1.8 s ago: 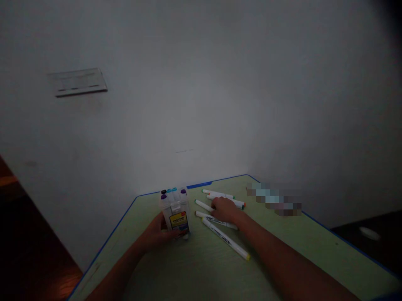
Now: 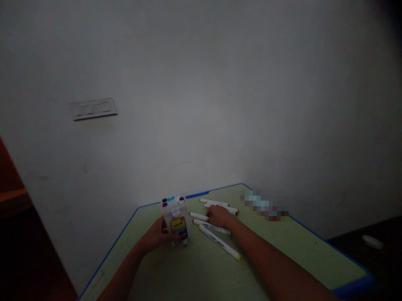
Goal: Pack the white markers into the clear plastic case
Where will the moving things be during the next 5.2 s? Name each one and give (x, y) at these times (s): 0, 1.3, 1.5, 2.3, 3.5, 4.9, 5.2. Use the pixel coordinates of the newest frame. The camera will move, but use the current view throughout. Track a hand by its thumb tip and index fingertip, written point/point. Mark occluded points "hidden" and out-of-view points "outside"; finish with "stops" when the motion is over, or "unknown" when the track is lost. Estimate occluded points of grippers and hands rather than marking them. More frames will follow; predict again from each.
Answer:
white marker with light green ends: (215, 202) (212, 202) (212, 200) (210, 197) (175, 215) (171, 223) (171, 223)
white marker with green ends: (204, 218) (208, 234) (208, 234) (208, 234) (208, 234) (210, 238) (210, 238)
white marker with orange ends: (224, 207) (213, 207) (212, 206) (207, 230) stops
left hand: (179, 237)/(181, 221) (179, 237)/(181, 221) (179, 237)/(181, 221) (179, 242)/(181, 221) (178, 245)/(180, 222) (181, 240)/(183, 223) (181, 240)/(184, 223)
right hand: (210, 220)/(207, 218) (219, 206)/(217, 205) (221, 202)/(218, 199) (206, 200)/(208, 206) (165, 205)/(161, 206) (206, 225)/(202, 224) (203, 226)/(204, 226)

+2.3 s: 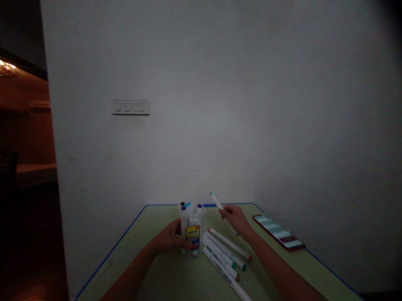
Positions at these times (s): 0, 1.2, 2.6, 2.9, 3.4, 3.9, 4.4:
white marker with light green ends: (222, 209) (186, 220) (185, 227) stops
white marker with green ends: (220, 253) (220, 253) (222, 253) (222, 253) (223, 230) (225, 215) (228, 208)
right hand: (221, 211)/(222, 218) (185, 208)/(181, 208) (217, 238)/(212, 236) (214, 239)/(214, 238) (219, 222)/(222, 228) (224, 205)/(224, 204) (223, 204)/(220, 200)

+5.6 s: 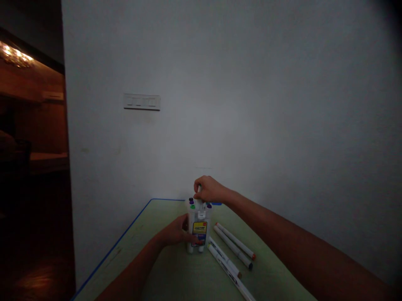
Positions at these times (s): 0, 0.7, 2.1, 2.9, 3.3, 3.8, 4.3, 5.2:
white marker with tan ends: (225, 257) (225, 257) (225, 257) (225, 257) (228, 255) (230, 259) (232, 263) (233, 275)
white marker with dark teal ends: (233, 247) (233, 247) (233, 247) (233, 254) (235, 256) (238, 262) (241, 266) (239, 273)
right hand: (197, 198)/(196, 196) (196, 200)/(194, 197) (225, 225)/(226, 228) (224, 238)/(224, 238) (219, 240)/(218, 235) (223, 245)/(214, 230) (221, 248)/(212, 228) (220, 246)/(218, 240)

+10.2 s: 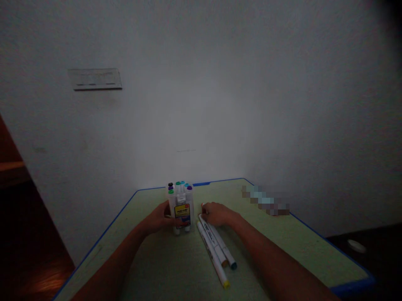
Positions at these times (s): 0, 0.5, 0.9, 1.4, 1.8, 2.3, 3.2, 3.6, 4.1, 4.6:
white marker with tan ends: (214, 242) (215, 244) (217, 240) (213, 227) (208, 220) (199, 217) (194, 223) (193, 225) (192, 228) (191, 228)
white marker with dark teal ends: (220, 243) (222, 246) (228, 246) (230, 238) stops
right hand: (204, 216)/(204, 216) (201, 223)/(205, 218) (201, 221)/(204, 216) (200, 208)/(198, 203) (204, 198)/(200, 192) (203, 195)/(205, 192) (200, 199)/(203, 197) (201, 201)/(202, 199) (198, 202)/(201, 200) (198, 203)/(201, 200)

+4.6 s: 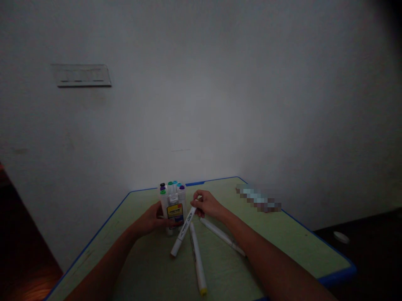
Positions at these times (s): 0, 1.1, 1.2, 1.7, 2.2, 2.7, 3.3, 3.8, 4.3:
white marker with tan ends: (184, 229) (184, 231) (184, 230) (184, 231) (184, 231) (183, 232) (184, 237) stops
right hand: (191, 203)/(194, 200) (190, 204)/(193, 207) (190, 204)/(193, 207) (190, 204)/(193, 207) (190, 204)/(193, 207) (189, 205)/(193, 209) (189, 212)/(196, 217) (191, 215)/(198, 219) (191, 209)/(195, 216)

